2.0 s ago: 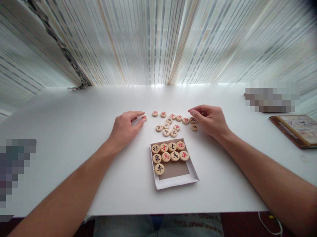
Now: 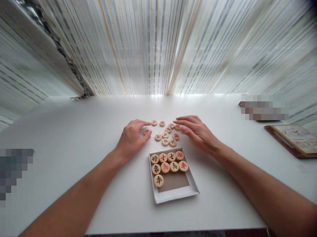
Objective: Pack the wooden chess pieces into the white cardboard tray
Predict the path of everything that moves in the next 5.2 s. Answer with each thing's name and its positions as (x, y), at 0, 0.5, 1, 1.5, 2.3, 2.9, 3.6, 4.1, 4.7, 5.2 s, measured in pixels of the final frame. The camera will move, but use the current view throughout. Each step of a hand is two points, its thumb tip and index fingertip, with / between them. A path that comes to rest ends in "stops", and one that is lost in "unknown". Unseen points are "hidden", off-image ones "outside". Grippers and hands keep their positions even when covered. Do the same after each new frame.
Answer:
round wooden chess piece with red cannon character: (162, 124) (161, 124) (157, 129) (158, 128) (173, 138) (173, 141) (172, 140) (172, 141) (175, 144) (174, 145)
left hand: (150, 130)/(152, 126) (155, 131)/(163, 126) (156, 134)/(158, 130) (158, 132)/(161, 127) (174, 143)/(173, 138) (173, 144)/(175, 139) (176, 143)/(175, 135) (178, 147)/(175, 135) (180, 150)/(178, 140) (180, 153)/(180, 141)
right hand: (181, 125)/(172, 124) (183, 124)/(172, 125) (185, 125)/(175, 127) (183, 126)/(175, 129) (173, 147)/(173, 137) (171, 148)/(173, 139) (174, 145)/(171, 136) (173, 146)/(170, 136) (172, 156)/(172, 143) (172, 148)/(173, 149)

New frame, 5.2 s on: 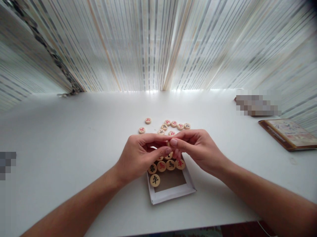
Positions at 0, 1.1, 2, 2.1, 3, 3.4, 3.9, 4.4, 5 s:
left hand: (176, 152)/(177, 139) (173, 154)/(178, 139) (171, 146)/(172, 138) (171, 147)/(173, 138) (174, 150)/(170, 135) (174, 148)/(170, 136) (174, 150)/(169, 136) (175, 149)/(174, 137) (173, 151)/(174, 136)
right hand: (168, 147)/(170, 148) (167, 153)/(168, 149) (168, 154)/(166, 135) (168, 151)/(167, 135) (169, 152)/(166, 135) (169, 152)/(169, 136) (169, 151)/(168, 135) (169, 145)/(164, 136) (170, 147)/(168, 156)

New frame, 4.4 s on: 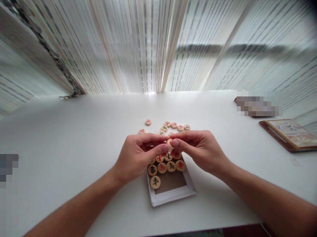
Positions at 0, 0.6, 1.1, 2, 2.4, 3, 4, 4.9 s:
round wooden chess piece with red cannon character: (170, 144) (170, 144) (171, 145) (174, 152) (175, 153) (174, 155) (169, 147) (167, 182)
left hand: (175, 150)/(174, 139) (173, 152)/(174, 138) (172, 156)/(175, 138) (174, 158)/(175, 146) (172, 158)/(175, 149) (174, 160)/(177, 151) (171, 147)/(168, 158) (159, 139)/(160, 152)
right hand: (169, 147)/(164, 138) (170, 149)/(168, 157) (168, 149)/(178, 163) (172, 153)/(177, 165) (167, 166)/(179, 165) (170, 156)/(181, 169) (167, 155)/(165, 148) (167, 186)/(173, 187)

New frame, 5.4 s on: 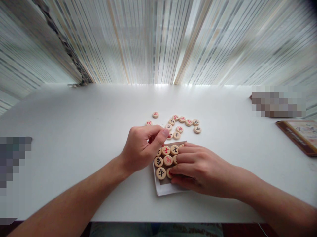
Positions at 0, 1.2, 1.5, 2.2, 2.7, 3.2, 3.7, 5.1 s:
round wooden chess piece with red cannon character: (179, 130) (179, 130) (182, 129) (188, 127) (184, 139) (181, 144) (179, 142) (179, 136)
left hand: (169, 130)/(167, 144) (146, 115)/(149, 123) (147, 116)/(151, 123) (154, 120)/(156, 127) (173, 139)/(174, 146) (179, 146)/(183, 150) (184, 147)/(185, 143) (180, 143)/(182, 130)
right hand: (169, 177)/(176, 179) (186, 127)/(180, 126) (183, 132)/(178, 132) (187, 129)/(182, 127) (177, 141)/(183, 139) (173, 154)/(181, 146) (176, 150)/(178, 144) (184, 140)/(176, 135)

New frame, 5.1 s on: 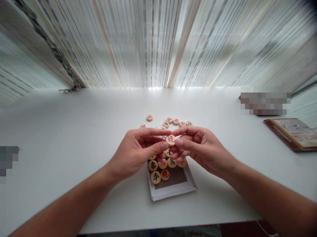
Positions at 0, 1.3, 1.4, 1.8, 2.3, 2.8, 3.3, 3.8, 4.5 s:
round wooden chess piece with red cannon character: (171, 140) (173, 143) (172, 142) (176, 143) (173, 142) (172, 142) (172, 140) (172, 142) (175, 147)
left hand: (173, 147)/(174, 133) (177, 152)/(176, 139) (177, 151)/(176, 137) (175, 149)/(177, 140) (170, 147)/(174, 141) (166, 145)/(171, 141) (171, 147)/(173, 136) (172, 148)/(173, 138) (172, 153)/(178, 142)
right hand: (176, 143)/(169, 138) (173, 141)/(173, 146) (173, 144)/(170, 142) (169, 155)/(173, 148) (173, 146)/(166, 142) (174, 146)/(170, 141) (172, 147)/(169, 134) (172, 147)/(167, 147) (167, 161)/(169, 152)

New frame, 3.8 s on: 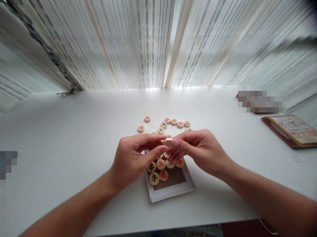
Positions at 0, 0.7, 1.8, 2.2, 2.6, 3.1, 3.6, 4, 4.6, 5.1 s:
round wooden chess piece with red cannon character: (168, 143) (172, 148) (171, 149) (171, 149) (170, 147) (172, 147) (168, 141) (165, 142) (168, 143) (166, 161)
left hand: (169, 148)/(170, 139) (169, 154)/(175, 143) (170, 155)/(174, 145) (173, 157)/(177, 146) (173, 156)/(175, 143) (175, 157)/(176, 142) (173, 150)/(169, 139) (168, 145)/(165, 138) (173, 153)/(167, 140) (159, 131)/(161, 138)
right hand: (168, 148)/(163, 148) (163, 163)/(167, 153) (167, 161)/(165, 156) (168, 148)/(171, 160) (170, 146)/(165, 154) (166, 154)/(169, 155) (167, 148)/(160, 141) (167, 148)/(162, 144) (167, 149)/(165, 143) (167, 164)/(165, 162)

